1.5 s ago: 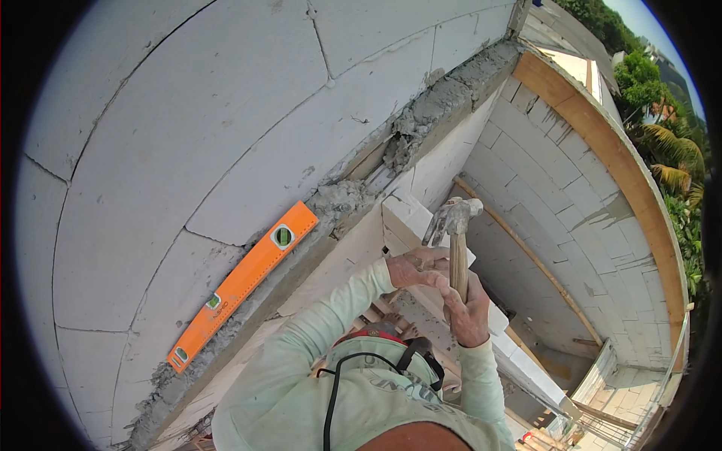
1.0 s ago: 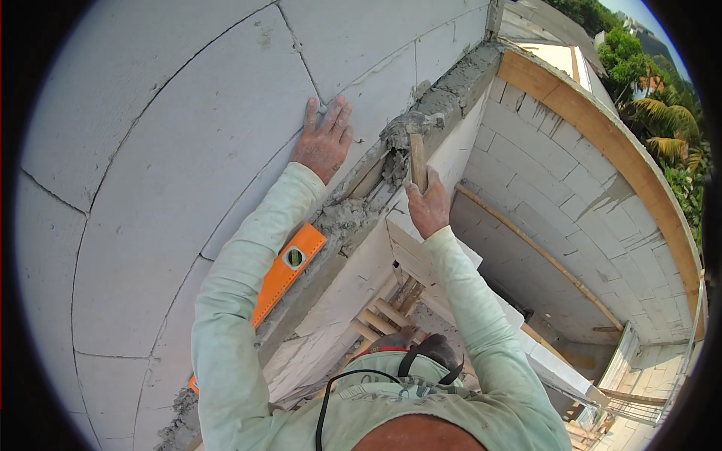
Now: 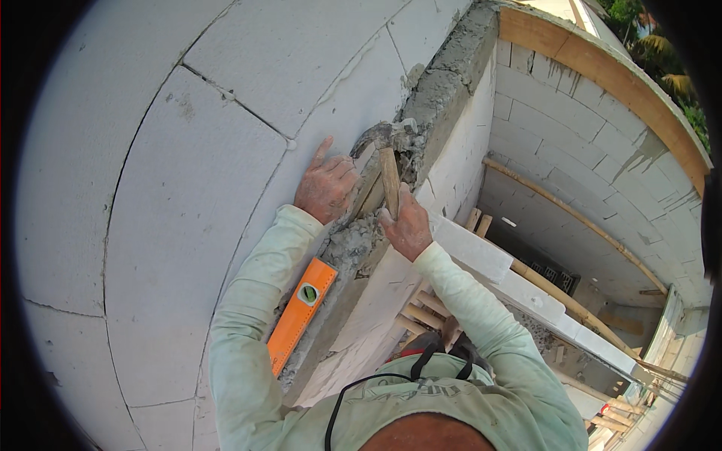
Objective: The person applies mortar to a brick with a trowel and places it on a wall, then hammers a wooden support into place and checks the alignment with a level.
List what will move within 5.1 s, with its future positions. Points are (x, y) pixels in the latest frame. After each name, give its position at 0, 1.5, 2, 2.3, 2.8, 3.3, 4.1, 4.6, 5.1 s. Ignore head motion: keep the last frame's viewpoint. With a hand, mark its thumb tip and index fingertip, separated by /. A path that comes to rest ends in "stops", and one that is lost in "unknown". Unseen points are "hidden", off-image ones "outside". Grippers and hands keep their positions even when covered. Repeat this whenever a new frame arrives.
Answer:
claw hammer with wooden handle: (388, 167) (385, 182) (389, 170) (403, 177) (552, 267) (579, 243) (508, 145) (486, 143) (488, 138)
left hand: (348, 179)/(353, 178) (354, 180)/(351, 179) (359, 187)/(355, 186) (357, 184)/(353, 183) (414, 155)/(405, 138) (447, 111)/(437, 74) (439, 118)/(438, 81) stops
right hand: (384, 209)/(402, 181) (388, 204)/(383, 190) (392, 188)/(387, 175) (404, 204)/(403, 192) (534, 307)/(552, 278) (561, 267)/(574, 253) (501, 131)/(501, 133) (482, 132)/(481, 132) (484, 128)/(483, 129)

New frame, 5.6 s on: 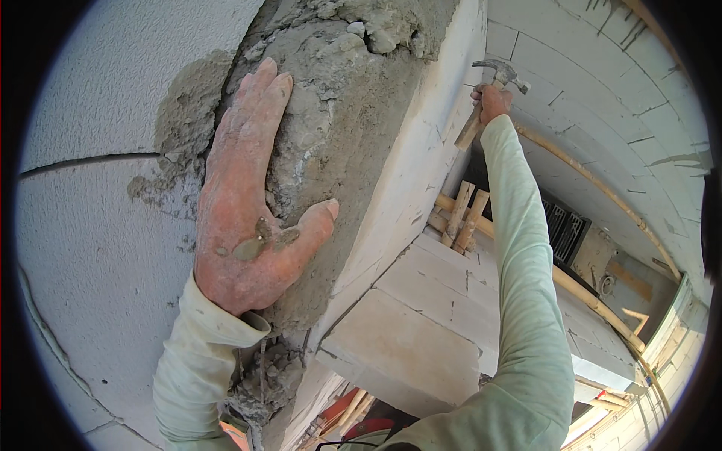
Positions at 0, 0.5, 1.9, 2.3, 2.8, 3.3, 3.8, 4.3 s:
claw hammer with wooden handle: (489, 99) (565, 185) outside outside outside outside outside outside
thin metal nail: hidden hidden (432, 450) (426, 445) (361, 401) (323, 334) (331, 311) (329, 314)
left hand: (317, 207)/(284, 80) (325, 166)/(287, 50) (433, 450)/(426, 448) (429, 446)/(429, 442) (368, 408)/(370, 390) (323, 330)/(319, 320) (320, 311)/(317, 300) (319, 310)/(316, 300)
right hand: (481, 84)/(480, 85) (556, 155)/(550, 153) outside outside outside outside outside outside

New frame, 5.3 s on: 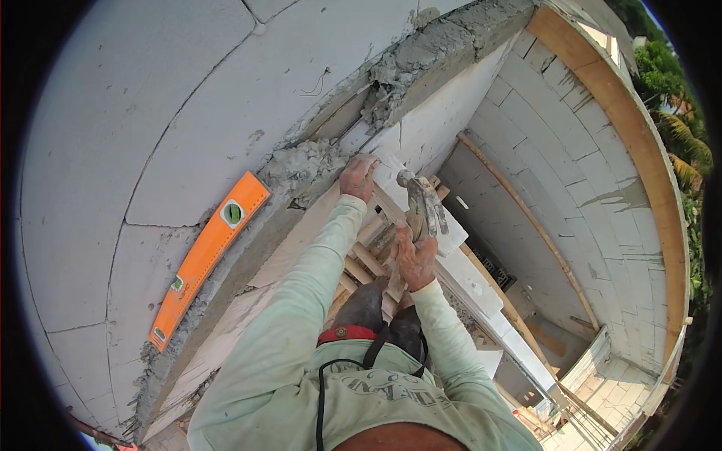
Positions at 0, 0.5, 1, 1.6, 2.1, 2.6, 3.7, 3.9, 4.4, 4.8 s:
claw hammer with wooden handle: (417, 223) (393, 207) (396, 210) (390, 208) (397, 214) (393, 212) (401, 209) (397, 213) (385, 206) (387, 206)
left hand: (373, 161)/(372, 155) (371, 167)/(374, 159) (370, 169)/(373, 160) (369, 170)/(374, 160) (366, 185)/(372, 161) (364, 184)/(373, 162) (366, 187)/(373, 162) (370, 189)/(367, 167) (343, 205)/(346, 197) (309, 238)/(307, 221)
right hand: (396, 221)/(401, 217) (379, 203)/(383, 209) (376, 211)/(382, 205) (371, 209)/(381, 201) (377, 217)/(385, 207) (371, 215)/(381, 205) (374, 211)/(388, 199) (374, 225)/(387, 204) (354, 218)/(367, 202) (360, 208)/(377, 197)

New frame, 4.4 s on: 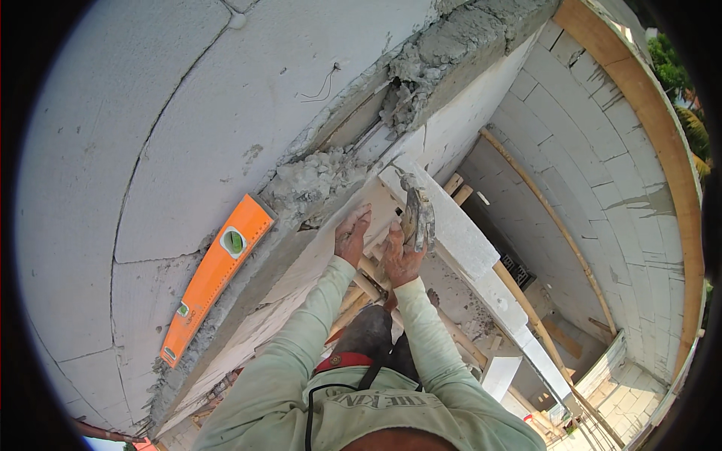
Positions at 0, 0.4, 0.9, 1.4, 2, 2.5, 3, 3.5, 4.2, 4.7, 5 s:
claw hammer with wooden handle: (412, 221) (415, 220) (414, 220) (403, 213) (418, 219) (407, 209) (407, 206) (418, 208) (415, 194) (459, 323) (482, 372)
left hand: (365, 217)/(368, 207) (327, 264)/(325, 247) (324, 245)/(326, 227) (326, 246)/(327, 226) (324, 250)/(328, 229) (324, 248)/(328, 227) (328, 249)/(329, 231) (330, 249)/(330, 229) (334, 248)/(332, 230) (328, 239)/(334, 219) (361, 245)/(364, 218)
right hand: (377, 233)/(392, 216) (383, 222)/(403, 210) (395, 217)/(405, 208) (392, 204)/(391, 202) (400, 210)/(405, 204) (392, 203)/(393, 201) (394, 205)/(396, 202) (404, 198)/(404, 198) (399, 193)/(400, 194) (454, 329)/(467, 317) (473, 373)/(479, 372)

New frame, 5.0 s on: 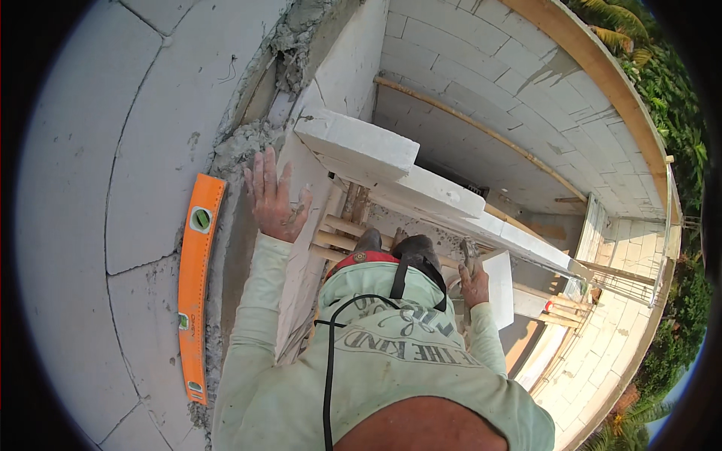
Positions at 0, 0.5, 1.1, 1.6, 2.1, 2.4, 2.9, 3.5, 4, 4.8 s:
claw hammer with wooden handle: (469, 259) (470, 279) (446, 306) (408, 336) (419, 333) (435, 332) (442, 335) (413, 337) (378, 330) (372, 332)
left hand: (297, 186)/(288, 160) (371, 165)/(379, 127) (357, 160)/(369, 124) (361, 154)/(374, 119) (355, 154)/(370, 113) (349, 154)/(361, 111) (341, 154)/(353, 107) (347, 153)/(357, 105) (429, 164)/(446, 135) (420, 169)/(435, 148)
right hand: (462, 264)/(467, 263) (463, 281)/(468, 282) (440, 304)/(445, 310) (407, 333)/(407, 338) (416, 330)/(413, 335) (432, 329)/(429, 334) (442, 333)/(438, 338) (408, 333)/(407, 339) (373, 327)/(368, 331) (370, 330)/(361, 330)

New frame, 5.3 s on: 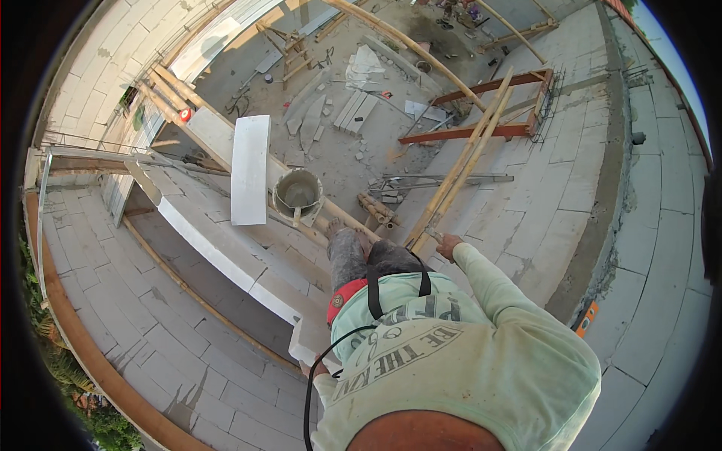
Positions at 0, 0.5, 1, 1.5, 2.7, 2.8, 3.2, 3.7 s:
claw hammer with wooden handle: (440, 239) (422, 302) (426, 312) (560, 286) (603, 240) (602, 239) (601, 246) (599, 247)
left hand: (317, 351)/(299, 351) (242, 277)/(225, 270) (280, 242)/(269, 226) (305, 227)/(299, 213) (294, 267)/(281, 252) (299, 263)/(286, 247) (330, 225)/(315, 211) (337, 219)/(328, 205)
right hand: (438, 246)/(445, 249) (414, 316)/(415, 307) (423, 311)/(430, 312) (554, 288)/(563, 288) (594, 239)/(610, 243) (594, 240)/(610, 242) (594, 246)/(609, 248) (592, 246)/(607, 250)

